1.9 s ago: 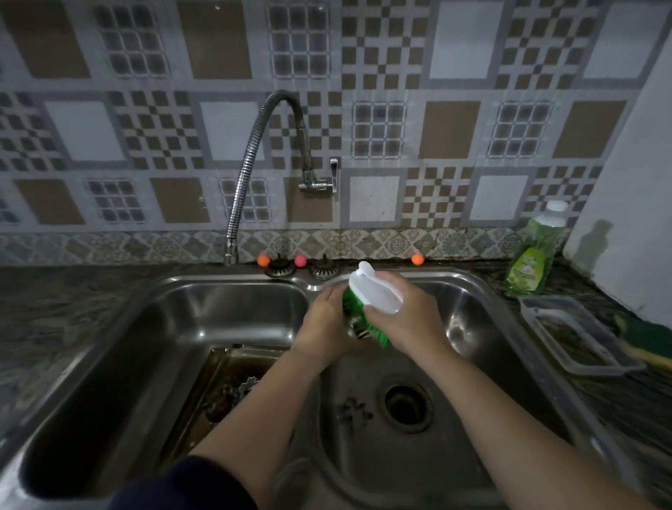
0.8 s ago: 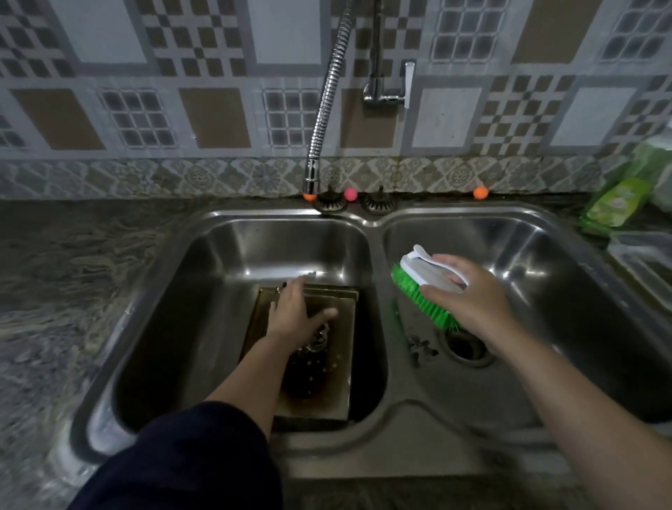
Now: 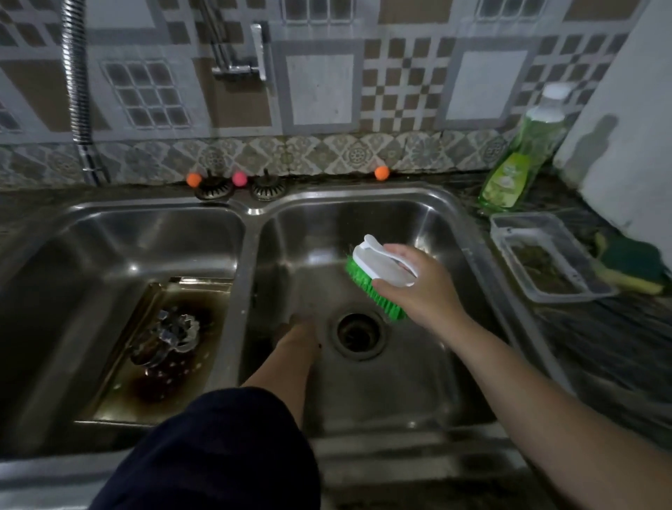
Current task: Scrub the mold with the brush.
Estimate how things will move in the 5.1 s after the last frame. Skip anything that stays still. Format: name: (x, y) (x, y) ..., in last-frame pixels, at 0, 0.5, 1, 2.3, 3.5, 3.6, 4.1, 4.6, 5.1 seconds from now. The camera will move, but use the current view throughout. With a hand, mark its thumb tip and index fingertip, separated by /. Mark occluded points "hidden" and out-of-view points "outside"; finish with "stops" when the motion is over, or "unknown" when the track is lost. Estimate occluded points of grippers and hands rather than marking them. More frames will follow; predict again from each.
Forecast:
white scrub brush with green bristles: (380, 273) (425, 251) (507, 243) (399, 232) (292, 237) (288, 245) (324, 280) (447, 292) (529, 297)
gingerbread-man metal mold: (294, 324) (340, 298) (420, 261) (390, 244) (208, 293) (183, 323) (181, 329) (197, 367) (197, 367)
left hand: (311, 334)/(308, 322) (351, 314)/(339, 287) (431, 279)/(410, 239) (419, 250)/(400, 230) (218, 295)/(206, 280) (194, 330)/(185, 317) (185, 340)/(179, 314) (281, 399)/(252, 358) (272, 414)/(241, 375)
right hand: (376, 281)/(382, 245) (452, 259)/(455, 220) (544, 244)/(552, 218) (445, 223)/(447, 205) (250, 264)/(259, 218) (233, 278)/(242, 230) (244, 317)/(257, 274) (456, 361)/(476, 312) (586, 374)/(619, 328)

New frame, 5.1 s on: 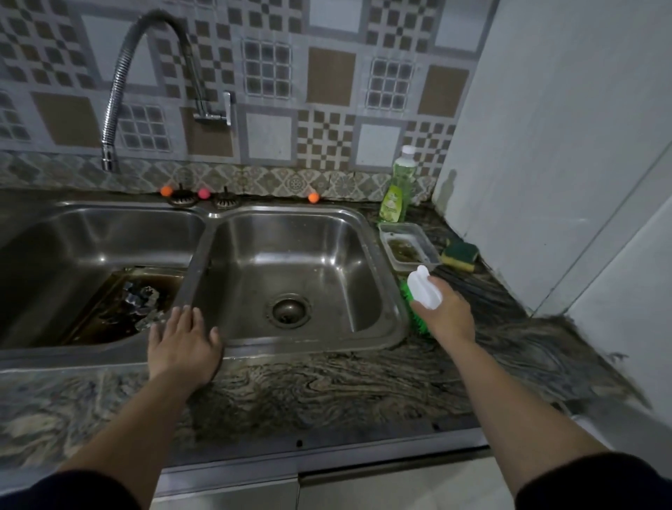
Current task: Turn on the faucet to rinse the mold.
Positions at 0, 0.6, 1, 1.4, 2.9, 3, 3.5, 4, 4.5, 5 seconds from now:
small metal cookie mold: (133, 293) (133, 293) (133, 293) (133, 293) (126, 282) (118, 282) (123, 267) (113, 265) (179, 247) (314, 281)
left hand: (212, 322)/(192, 304) (141, 238)/(120, 207) (100, 125)/(85, 81) (111, 127)/(90, 77) (107, 285)/(119, 288) (99, 267)/(113, 268) (118, 259)/(127, 251) (95, 259)/(105, 247) (160, 257)/(174, 239) (214, 264)/(206, 241)
right hand: (411, 299)/(431, 276) (286, 256)/(294, 234) (199, 176)/(209, 162) (223, 128)/(227, 110) (117, 281)/(123, 294) (119, 264)/(118, 278) (123, 272)/(123, 264) (116, 253)/(115, 267) (169, 255)/(184, 249) (312, 287)/(319, 288)

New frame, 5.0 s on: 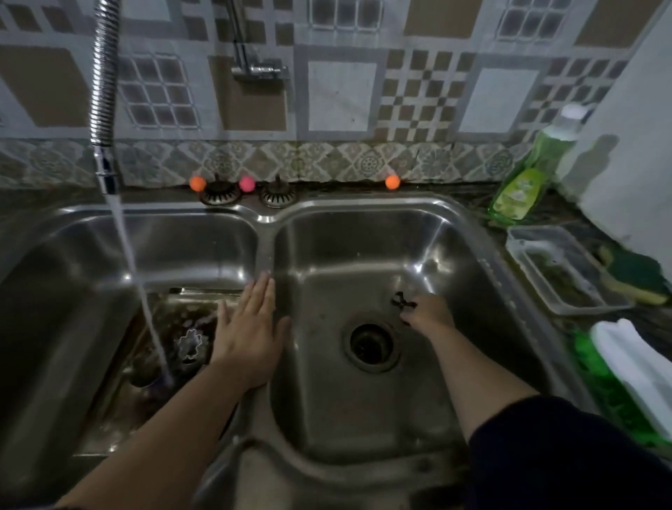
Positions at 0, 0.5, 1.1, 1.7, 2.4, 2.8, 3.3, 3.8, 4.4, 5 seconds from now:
flower-shaped metal mold: (191, 345) (191, 345) (191, 333) (169, 325) (168, 334) (156, 337) (171, 325) (410, 312) (415, 313) (407, 334)
round metal mold: (147, 372) (147, 372) (147, 372) (147, 372) (147, 372) (147, 372) (147, 372) (147, 372) (147, 372) (178, 364)
left hand: (287, 309)/(269, 272) (285, 308)/(270, 272) (192, 348)/(198, 323) (151, 329)/(168, 317) (162, 336)/(152, 317) (164, 362)/(161, 314) (166, 330)/(174, 288) (280, 313)/(252, 278) (278, 311)/(255, 277) (172, 373)/(179, 339)
right hand: (403, 312)/(409, 312) (397, 298)/(409, 289) (201, 334)/(195, 321) (162, 321)/(172, 331) (181, 333)/(187, 317) (160, 331)/(159, 320) (160, 320)/(175, 308) (382, 332)/(402, 315) (405, 327)/(419, 311) (195, 344)/(195, 321)

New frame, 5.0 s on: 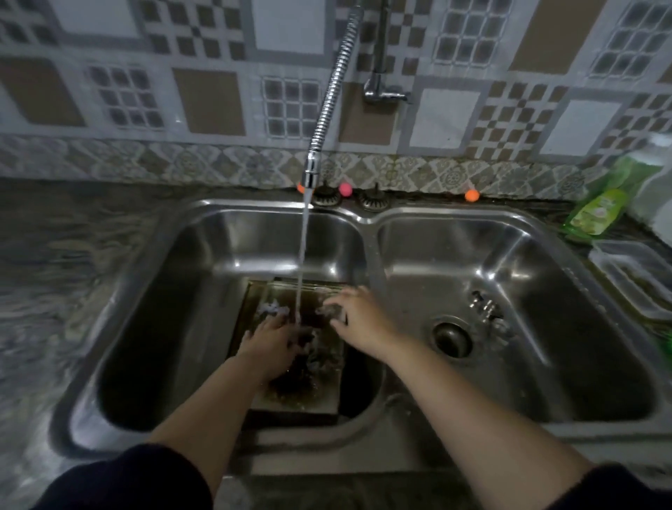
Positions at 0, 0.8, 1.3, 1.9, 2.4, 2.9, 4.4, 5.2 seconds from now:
round metal mold: (297, 339) (290, 304) (298, 314) (303, 289) (474, 299) (503, 315) (510, 320) (510, 320)
small fluted metal mold: hidden hidden hidden hidden hidden hidden (293, 318) (336, 283)
left hand: (300, 344)/(297, 318) (276, 296)/(281, 294) (284, 304)/(292, 300) (302, 296)/(312, 271) (404, 295)/(377, 265) (399, 291)/(377, 261) (279, 314)/(294, 315) (318, 296)/(330, 270)
right hand: (330, 319)/(324, 300) (287, 301)/(289, 310) (301, 306)/(303, 299) (306, 278)/(297, 286) (460, 303)/(464, 297) (500, 322)/(505, 307) (286, 326)/(281, 308) (324, 294)/(327, 272)

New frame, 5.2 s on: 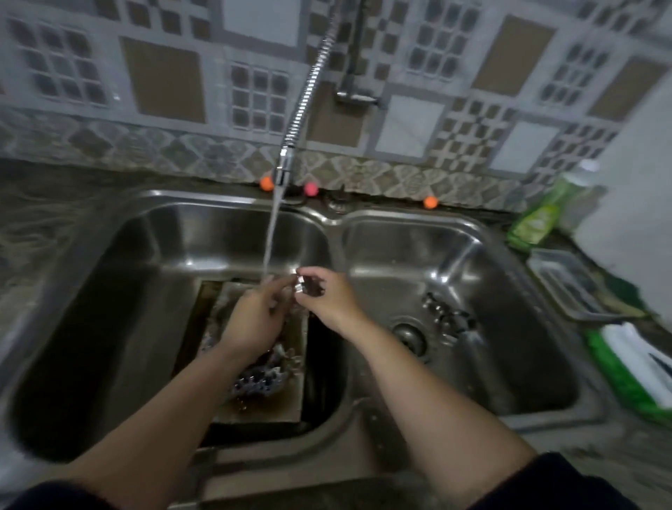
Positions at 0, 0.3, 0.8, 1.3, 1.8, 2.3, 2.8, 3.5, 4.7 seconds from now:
gingerbread-man metal mold: hidden hidden hidden hidden hidden (249, 326) (257, 310) (375, 281) hidden
small fluted metal mold: (306, 285) (415, 308) (468, 346) (466, 348) stops
left hand: (286, 299)/(299, 271) (369, 299)/(347, 272) (373, 300)/(351, 269) (372, 301)/(353, 271) (252, 364)/(248, 342) (244, 319)/(251, 312) (263, 324)/(259, 297) (352, 291)/(348, 262) (372, 296)/(353, 265)
right hand: (292, 297)/(295, 274) (404, 312)/(408, 299) (467, 346)/(474, 323) (425, 314)/(428, 295) (284, 366)/(265, 343) (248, 313)/(242, 309) (264, 318)/(261, 300) (374, 296)/(376, 271) (415, 296)/(419, 284)

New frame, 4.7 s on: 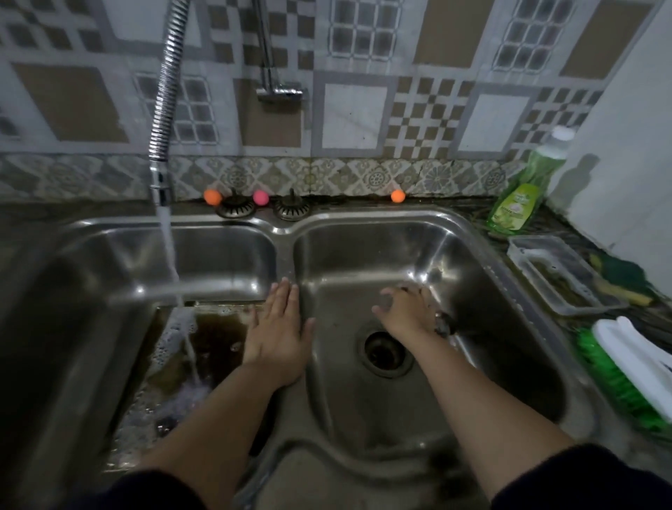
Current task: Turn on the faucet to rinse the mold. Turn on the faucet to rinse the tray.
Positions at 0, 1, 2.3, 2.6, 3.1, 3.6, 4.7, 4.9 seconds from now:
stained rectangular metal tray: (189, 381) (196, 383) (185, 361) (170, 335) (144, 365) (179, 320) (369, 303) (375, 332)
left hand: (312, 313)/(293, 279) (145, 385)/(149, 350) (141, 345)/(151, 309) (148, 326)/(153, 277) (160, 269)/(176, 242) (172, 316)/(177, 284) (313, 313)/(295, 281) (321, 349)/(293, 308)
right hand: (373, 304)/(381, 289) (217, 350)/(240, 315) (170, 310)/(193, 286) (173, 247)/(213, 249) (176, 249)/(191, 230) (223, 236)/(253, 205) (385, 301)/(421, 256) (390, 333)/(418, 284)

